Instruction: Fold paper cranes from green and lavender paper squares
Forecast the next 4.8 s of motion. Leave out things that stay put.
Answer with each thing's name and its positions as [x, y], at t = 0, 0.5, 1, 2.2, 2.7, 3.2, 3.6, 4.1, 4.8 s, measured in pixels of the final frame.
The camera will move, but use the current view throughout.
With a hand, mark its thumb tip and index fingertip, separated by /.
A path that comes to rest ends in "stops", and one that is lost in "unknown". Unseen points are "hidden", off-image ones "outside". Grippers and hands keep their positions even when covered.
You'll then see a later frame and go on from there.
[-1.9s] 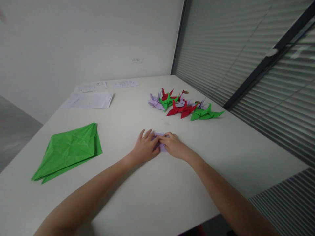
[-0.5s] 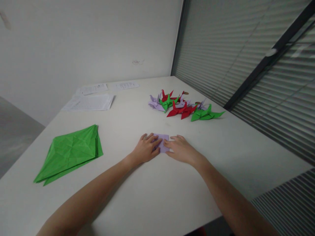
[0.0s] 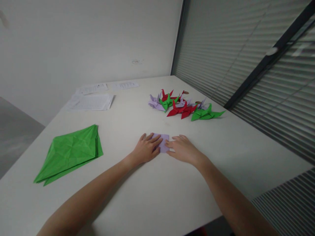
left hand: [159, 148]/[164, 139] [161, 150]/[163, 139] [155, 145]/[161, 141] [160, 145]/[159, 143] [159, 147]/[159, 147] [160, 154]/[162, 153] [154, 151]/[159, 153] [157, 152]/[163, 152] [161, 154]/[166, 150]
right hand: [168, 150]/[165, 146] [164, 151]/[163, 147] [162, 146]/[161, 140] [164, 150]/[161, 141] [168, 143]/[166, 144] [169, 138]/[169, 139] stops

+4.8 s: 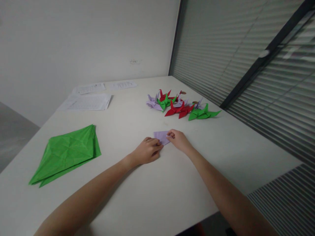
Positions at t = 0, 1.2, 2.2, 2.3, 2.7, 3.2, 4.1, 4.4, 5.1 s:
lavender origami paper: [162, 138] [162, 138] [162, 137] [162, 138] [162, 138] [162, 138] [163, 143] [163, 144] [164, 147]
left hand: [159, 153]/[164, 149] [159, 153]/[165, 148] [159, 153]/[167, 146] [159, 153]/[167, 146] [160, 153]/[167, 147] [162, 154]/[164, 145] [161, 154]/[162, 147] [161, 152]/[162, 148] [152, 139]/[152, 135]
right hand: [167, 137]/[167, 137] [167, 137]/[167, 137] [165, 140]/[166, 134] [165, 140]/[167, 134] [168, 137]/[175, 131] [168, 136]/[165, 136] [165, 137]/[162, 135] [165, 139]/[158, 138] [164, 142]/[156, 141]

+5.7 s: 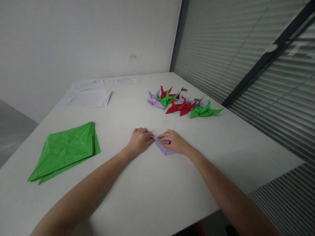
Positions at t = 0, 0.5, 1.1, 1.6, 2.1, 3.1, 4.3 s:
left hand: [154, 139]/[152, 137] [154, 140]/[151, 140] [153, 140]/[152, 136] [153, 140]/[151, 140] [155, 145]/[156, 144] [157, 147]/[160, 140] [157, 143]/[159, 134]
right hand: [161, 143]/[157, 143] [161, 143]/[156, 142] [161, 143]/[156, 144] [161, 144]/[156, 143] [161, 143]/[156, 143] [162, 142]/[154, 136] [163, 143]/[157, 140]

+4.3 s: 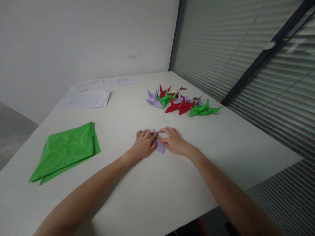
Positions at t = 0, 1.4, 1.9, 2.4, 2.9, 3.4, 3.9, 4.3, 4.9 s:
left hand: [156, 142]/[158, 133] [156, 142]/[158, 133] [160, 147]/[162, 138] [159, 144]/[160, 142] [157, 143]/[157, 143] [157, 142]/[159, 140] [156, 143]/[158, 143] [155, 142]/[158, 143] [158, 150]/[160, 146]
right hand: [163, 142]/[156, 139] [157, 161]/[160, 143] [163, 149]/[161, 145] [163, 145]/[161, 143] [164, 140]/[164, 142] stops

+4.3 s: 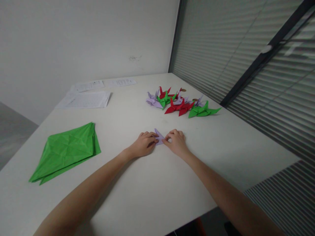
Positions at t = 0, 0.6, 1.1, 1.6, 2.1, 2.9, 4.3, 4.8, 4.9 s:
left hand: [155, 143]/[158, 144] [157, 151]/[160, 147] [157, 148]/[160, 147] [156, 149]/[158, 149] [155, 147]/[157, 146] [157, 145]/[161, 141] [159, 148]/[158, 140] stops
right hand: [163, 140]/[165, 141] [163, 140]/[165, 141] [166, 140]/[170, 138] [164, 140]/[166, 139] [164, 139]/[164, 136] [162, 145]/[158, 139] [168, 139]/[165, 139] [166, 142]/[164, 142] [166, 140]/[164, 141]

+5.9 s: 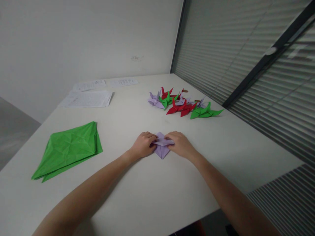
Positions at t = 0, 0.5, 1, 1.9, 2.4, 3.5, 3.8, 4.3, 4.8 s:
lavender origami paper: [162, 145] [162, 148] [165, 140] [161, 137] [158, 137] [158, 134] stops
left hand: [154, 144]/[158, 143] [154, 143]/[159, 135] [171, 157]/[167, 152] [161, 147]/[158, 146] [157, 141]/[154, 141] [160, 145]/[164, 143] [160, 146]/[164, 142] [160, 146]/[164, 141] [160, 146]/[165, 139]
right hand: [169, 144]/[164, 141] [165, 141]/[163, 139] [169, 137]/[168, 136] [168, 144]/[166, 145] [165, 140]/[167, 141] [165, 138]/[167, 140] [168, 138]/[168, 138] [168, 136]/[169, 138] [168, 135]/[170, 137]

